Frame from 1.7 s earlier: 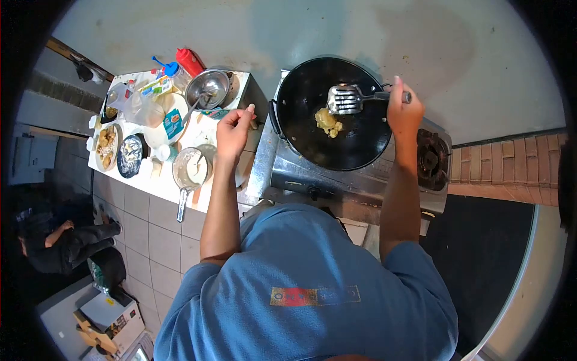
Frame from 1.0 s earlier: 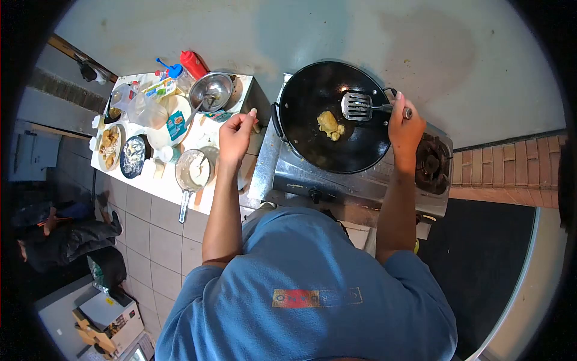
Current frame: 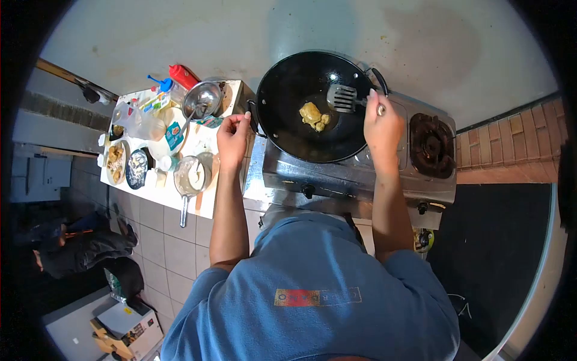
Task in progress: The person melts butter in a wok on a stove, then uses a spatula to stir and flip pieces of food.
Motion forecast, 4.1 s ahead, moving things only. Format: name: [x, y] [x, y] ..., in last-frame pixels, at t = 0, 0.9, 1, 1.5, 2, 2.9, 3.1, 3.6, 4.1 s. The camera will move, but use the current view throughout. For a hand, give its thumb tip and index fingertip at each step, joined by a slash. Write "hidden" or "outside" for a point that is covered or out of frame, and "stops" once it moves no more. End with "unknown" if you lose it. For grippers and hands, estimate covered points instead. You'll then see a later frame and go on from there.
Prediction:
slotted metal spatula: [352, 101] [343, 90] [347, 94] [332, 99] [354, 91] [339, 98] [342, 91] [329, 88] [347, 84]
large golden battered food piece: [310, 113] [310, 113] [310, 113] [292, 115] [306, 121] stops
left hand: [248, 112]/[246, 116] [241, 122]/[242, 126] [240, 122]/[242, 127] [233, 125]/[237, 132] [231, 127]/[234, 134] [237, 124]/[240, 129] [237, 123]/[240, 129] [237, 126]/[240, 132] [237, 128]/[240, 134]
right hand: [372, 92]/[372, 100] [363, 54]/[366, 70] [357, 58]/[363, 72] [366, 56]/[364, 71] [375, 55]/[377, 73] [346, 70]/[354, 81] [356, 67]/[362, 78] [346, 64]/[352, 78] [357, 57]/[365, 72]

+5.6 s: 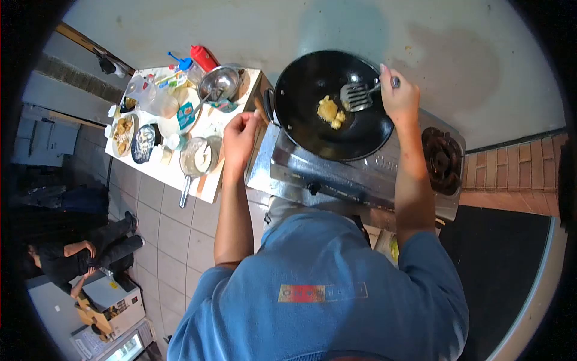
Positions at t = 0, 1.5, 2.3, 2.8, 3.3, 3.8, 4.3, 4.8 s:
slotted metal spatula: [367, 93] [341, 82] [363, 103] [372, 101] [368, 99] [369, 108] [377, 101] [352, 112]
left hand: [258, 110]/[259, 118] [254, 115]/[256, 121] [253, 115]/[255, 121] [253, 113]/[255, 120] [256, 108]/[257, 115] [256, 97]/[257, 104] [263, 90]/[264, 96] [243, 90]/[245, 96]
right hand: [384, 64]/[387, 76] [366, 68]/[368, 76] [394, 84]/[391, 92] [402, 93]/[400, 98] [405, 108]/[398, 106] [422, 140]/[409, 129] [428, 141]/[408, 133] [379, 103]/[377, 117]

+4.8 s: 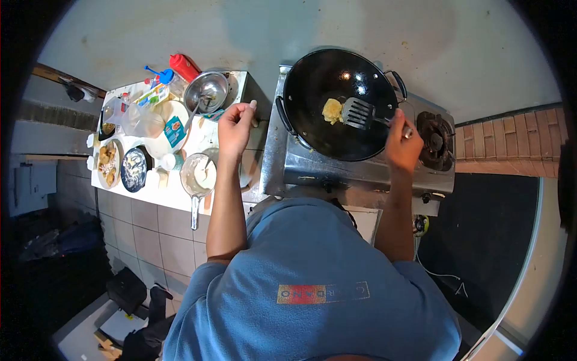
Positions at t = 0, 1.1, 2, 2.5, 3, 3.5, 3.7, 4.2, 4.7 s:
slotted metal spatula: [371, 117] [379, 107] [381, 95] [379, 110] [383, 111] [385, 105] [385, 100] [373, 113] [383, 108]
right hand: [398, 109]/[393, 120] [387, 79]/[390, 92] [397, 68]/[397, 81] [397, 75]/[397, 87] [402, 75]/[400, 88] [404, 74]/[401, 87] [405, 73]/[401, 86] [398, 78]/[393, 91] [409, 88]/[403, 98]

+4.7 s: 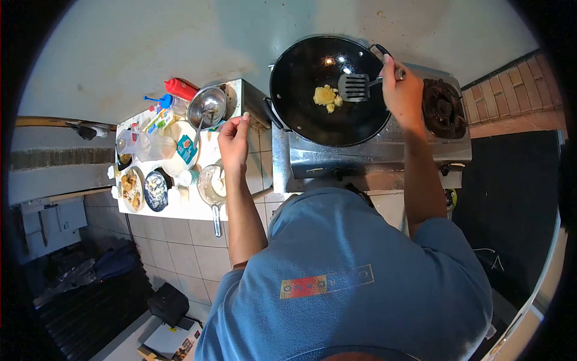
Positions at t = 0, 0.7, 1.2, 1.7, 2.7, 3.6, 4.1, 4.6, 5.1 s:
slotted metal spatula: [366, 85] [370, 92] [341, 91] [347, 92] [345, 91] [329, 95] [354, 103] [380, 95] [399, 91]
large golden battered food piece: [324, 95] [324, 95] [322, 92] [332, 84] [332, 89] stops
left hand: [246, 114]/[248, 119] [244, 119]/[247, 124] [244, 118]/[246, 124] [245, 118]/[248, 123] [245, 113]/[248, 118] [242, 123]/[245, 128] [256, 112]/[257, 120] [267, 110]/[267, 121] [284, 128]/[291, 135]
right hand: [386, 56]/[385, 69] [386, 58]/[386, 68] [354, 94]/[360, 95] [357, 105]/[364, 105] [375, 92]/[372, 96] [340, 108]/[343, 105] [375, 128]/[377, 127] [413, 112]/[407, 106] [428, 102]/[420, 96]

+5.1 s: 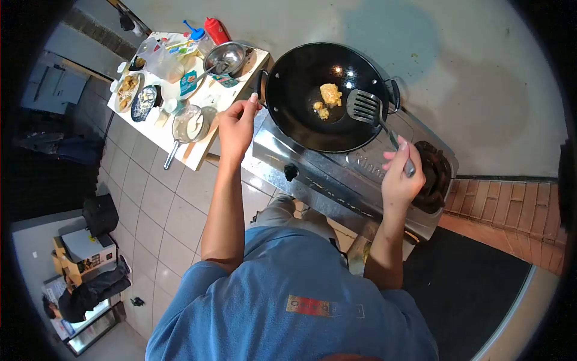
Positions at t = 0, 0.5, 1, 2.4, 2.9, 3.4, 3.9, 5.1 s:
slotted metal spatula: [380, 120] [352, 93] [345, 94] [346, 97] [338, 97] [334, 92] [349, 93] [341, 90]
large golden battered food piece: [331, 94] [331, 94] [331, 94] [331, 94] [311, 94] [295, 89] [304, 97] [304, 97]
left hand: [255, 95]/[259, 106] [244, 87]/[246, 95] [241, 68]/[247, 68] [237, 65]/[250, 76] [243, 66]/[253, 77] [238, 65]/[249, 74] [228, 62]/[240, 72] [235, 64]/[247, 75]
right hand: [403, 145]/[399, 136] [367, 103]/[368, 100] [363, 101]/[365, 99] [374, 80]/[373, 92] [376, 77]/[373, 88] [382, 76]/[375, 83] [392, 79]/[385, 88] [371, 86]/[366, 92]

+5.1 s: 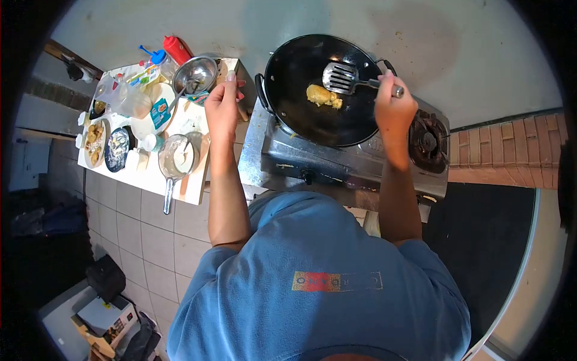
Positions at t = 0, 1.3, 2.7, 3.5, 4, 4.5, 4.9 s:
slotted metal spatula: [356, 81] [361, 82] [364, 84] [370, 88] [365, 91] [364, 88] [368, 83]
left hand: [232, 73]/[245, 83] [231, 72]/[242, 83] [239, 75]/[247, 85] [252, 83]/[252, 88] stops
right hand: [387, 73]/[381, 78] [383, 69]/[382, 78] [390, 53]/[390, 69] [391, 62]/[392, 77] [387, 67]/[388, 81] [391, 60]/[390, 75] [393, 64]/[392, 78]

